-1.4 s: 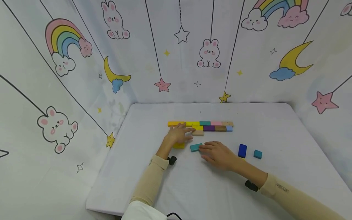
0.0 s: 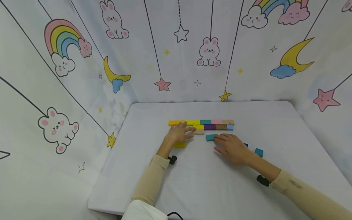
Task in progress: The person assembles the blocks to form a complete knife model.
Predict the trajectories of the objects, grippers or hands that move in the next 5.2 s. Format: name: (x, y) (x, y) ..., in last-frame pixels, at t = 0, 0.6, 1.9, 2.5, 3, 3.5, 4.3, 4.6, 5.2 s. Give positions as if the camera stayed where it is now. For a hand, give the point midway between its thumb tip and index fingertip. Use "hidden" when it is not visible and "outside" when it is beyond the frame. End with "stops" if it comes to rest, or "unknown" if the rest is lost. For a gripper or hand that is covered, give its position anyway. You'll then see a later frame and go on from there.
right hand: (216, 144) (214, 142) (213, 140) (217, 141) (227, 142) (239, 146) (248, 157) (248, 157) (243, 156)

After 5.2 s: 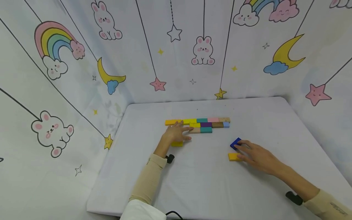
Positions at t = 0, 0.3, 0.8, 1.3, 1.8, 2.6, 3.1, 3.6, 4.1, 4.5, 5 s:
dark blue block: (237, 144) (235, 144) (231, 141) (227, 139) (224, 136) (221, 131) (219, 130) stops
right hand: (239, 152) (238, 151) (233, 149) (229, 148) (226, 144) (222, 138) (220, 137) (218, 136) (220, 137) (225, 146) (235, 158)

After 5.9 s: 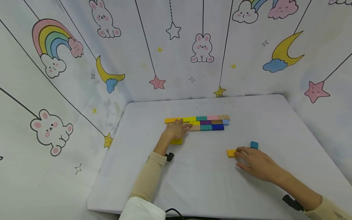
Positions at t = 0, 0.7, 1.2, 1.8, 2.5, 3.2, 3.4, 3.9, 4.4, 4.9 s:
orange block: (234, 153) (228, 147) (224, 145) (220, 144) (214, 142) (205, 140) (202, 138) (198, 136) (196, 134) (195, 133)
right hand: (237, 161) (228, 155) (225, 153) (222, 152) (216, 152) (206, 150) (204, 148) (199, 145) (198, 143) (197, 142)

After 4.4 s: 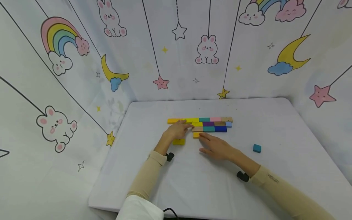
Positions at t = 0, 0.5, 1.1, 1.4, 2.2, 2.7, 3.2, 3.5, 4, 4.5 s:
yellow block: (179, 142) (179, 142) (179, 142) (179, 142) (179, 142) (179, 142) (178, 141) (180, 142) (185, 143) (188, 145)
left hand: (192, 128) (191, 128) (190, 128) (190, 128) (186, 123) (180, 123) (181, 125) stops
right hand: (200, 144) (200, 143) (199, 143) (198, 143) (193, 147) (185, 151) (183, 152) (184, 152) (188, 152) (192, 153)

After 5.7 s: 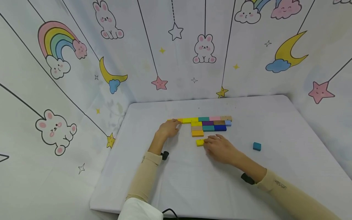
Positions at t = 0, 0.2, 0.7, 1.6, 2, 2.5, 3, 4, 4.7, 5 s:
yellow block: (202, 142) (204, 142) (206, 140) (211, 137) (211, 135) stops
left hand: (181, 126) (181, 126) (186, 126) (190, 129) (192, 130) (194, 131) unknown

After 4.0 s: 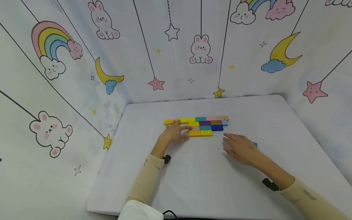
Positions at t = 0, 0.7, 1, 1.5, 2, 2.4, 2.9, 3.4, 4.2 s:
small teal square block: (255, 145) (254, 146) (254, 146) (253, 144) (250, 143) (245, 142) (242, 142) (238, 140) (230, 138)
right hand: (226, 145) (247, 151) (253, 154) (255, 155) (252, 153) (248, 152) (244, 151) (241, 150) (233, 147)

